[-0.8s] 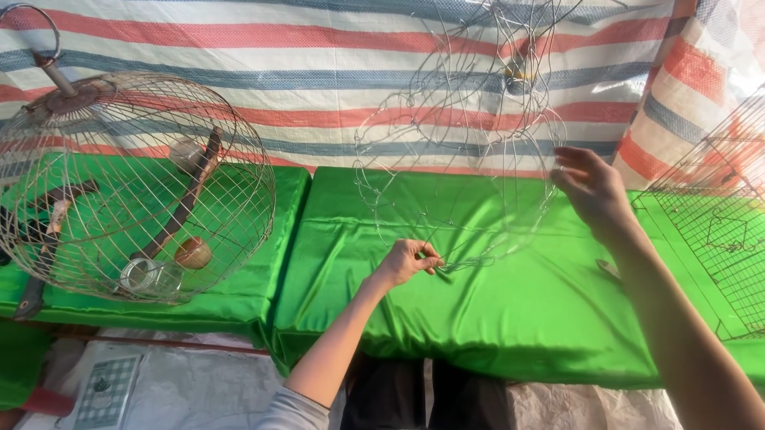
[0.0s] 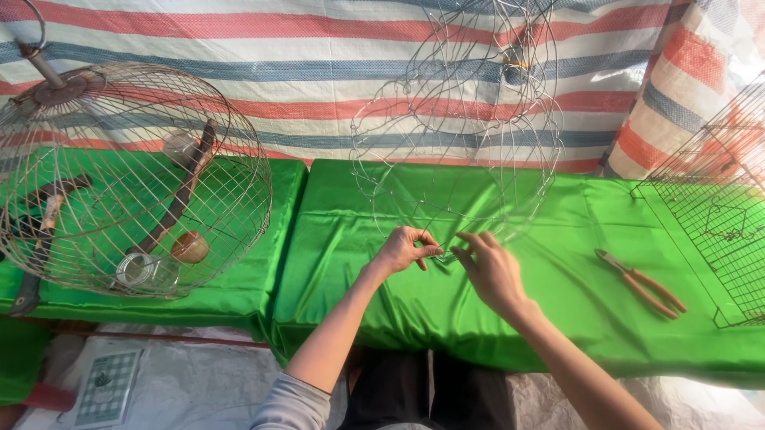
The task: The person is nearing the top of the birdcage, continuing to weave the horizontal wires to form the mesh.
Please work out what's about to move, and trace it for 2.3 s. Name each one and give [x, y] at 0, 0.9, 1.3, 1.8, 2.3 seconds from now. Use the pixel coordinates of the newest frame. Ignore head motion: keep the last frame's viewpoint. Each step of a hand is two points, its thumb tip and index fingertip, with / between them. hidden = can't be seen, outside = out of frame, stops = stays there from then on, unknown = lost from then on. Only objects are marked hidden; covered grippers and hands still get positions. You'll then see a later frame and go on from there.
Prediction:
left hand: [442, 253]/[439, 250] [404, 246]/[405, 241] [439, 255]/[441, 251] stops
right hand: [454, 252]/[455, 239] [442, 245]/[452, 255] [443, 246]/[451, 259] [446, 248]/[449, 251] [446, 250]/[446, 250]

